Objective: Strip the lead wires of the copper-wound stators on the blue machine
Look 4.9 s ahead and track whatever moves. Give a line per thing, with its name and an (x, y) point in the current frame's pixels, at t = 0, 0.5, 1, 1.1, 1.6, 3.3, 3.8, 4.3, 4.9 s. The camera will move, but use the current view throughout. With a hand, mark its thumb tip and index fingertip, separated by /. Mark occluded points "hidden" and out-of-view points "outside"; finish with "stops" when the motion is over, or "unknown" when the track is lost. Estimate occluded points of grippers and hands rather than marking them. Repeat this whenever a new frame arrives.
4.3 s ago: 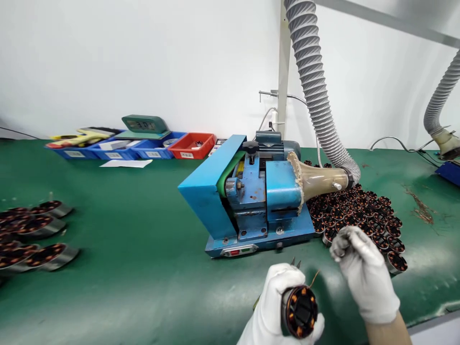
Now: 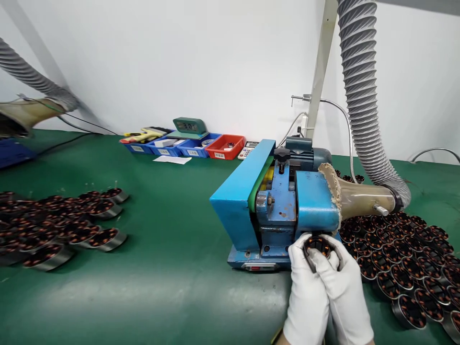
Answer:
copper-wound stator: (318, 252) (327, 301) outside outside (323, 278) (251, 332) (173, 306) (67, 270) (67, 270)
copper-wound stator: hidden hidden hidden hidden (395, 296) (395, 296) (387, 292) outside outside
left hand: (318, 251)/(307, 242) (338, 305)/(313, 270) outside/(332, 310) outside/(344, 319) (330, 286)/(308, 257) (250, 339)/(249, 312) unknown
right hand: (309, 250)/(313, 240) (320, 305)/(324, 277) (386, 305)/(372, 286) (353, 331)/(348, 303) (308, 305)/(318, 263) outside (373, 297)/(377, 297) outside (335, 328)/(335, 320)

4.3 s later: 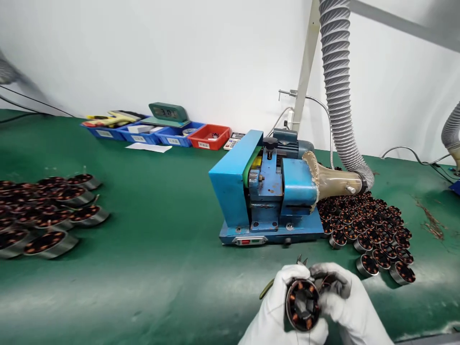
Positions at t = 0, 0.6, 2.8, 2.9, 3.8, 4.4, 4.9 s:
copper-wound stator: (303, 304) (304, 295) (309, 289) (307, 280) (298, 228) (297, 218) (293, 267)
left hand: (311, 311)/(306, 277) (305, 305)/(303, 266) (330, 308)/(314, 267) unknown
right hand: (312, 296)/(313, 275) (306, 258)/(307, 256) (329, 270)/(327, 273) (354, 255)/(345, 259) (292, 229)/(297, 218) (294, 217)/(295, 214) (309, 267)/(303, 254)

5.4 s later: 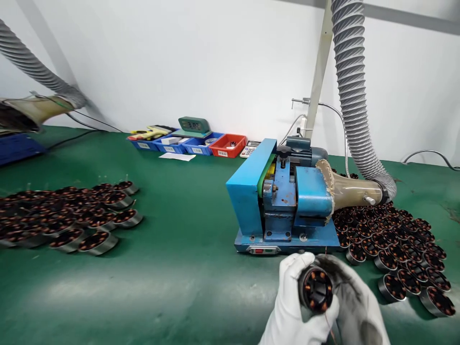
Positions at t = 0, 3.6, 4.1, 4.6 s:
left hand: (322, 295)/(308, 258) (145, 190)/(139, 185) (150, 213)/(144, 205) (181, 278)/(199, 257)

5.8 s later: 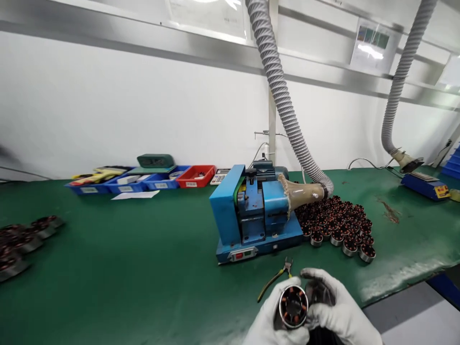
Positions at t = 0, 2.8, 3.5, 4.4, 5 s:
copper-wound stator: (293, 307) hidden (275, 237) (276, 249) (277, 229)
right hand: (302, 314)/(298, 284) (293, 227)/(291, 233) (269, 238)/(275, 229) (289, 218)/(288, 224) (271, 226)/(277, 224)

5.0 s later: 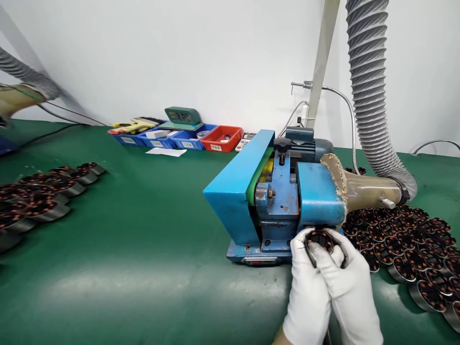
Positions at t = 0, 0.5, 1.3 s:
copper-wound stator: (320, 245) (322, 269) (324, 245)
left hand: (328, 245)/(312, 233) (325, 266)/(312, 246) (335, 250)/(317, 236)
right hand: (311, 243)/(317, 234) (312, 265)/(320, 251) (315, 250)/(321, 239)

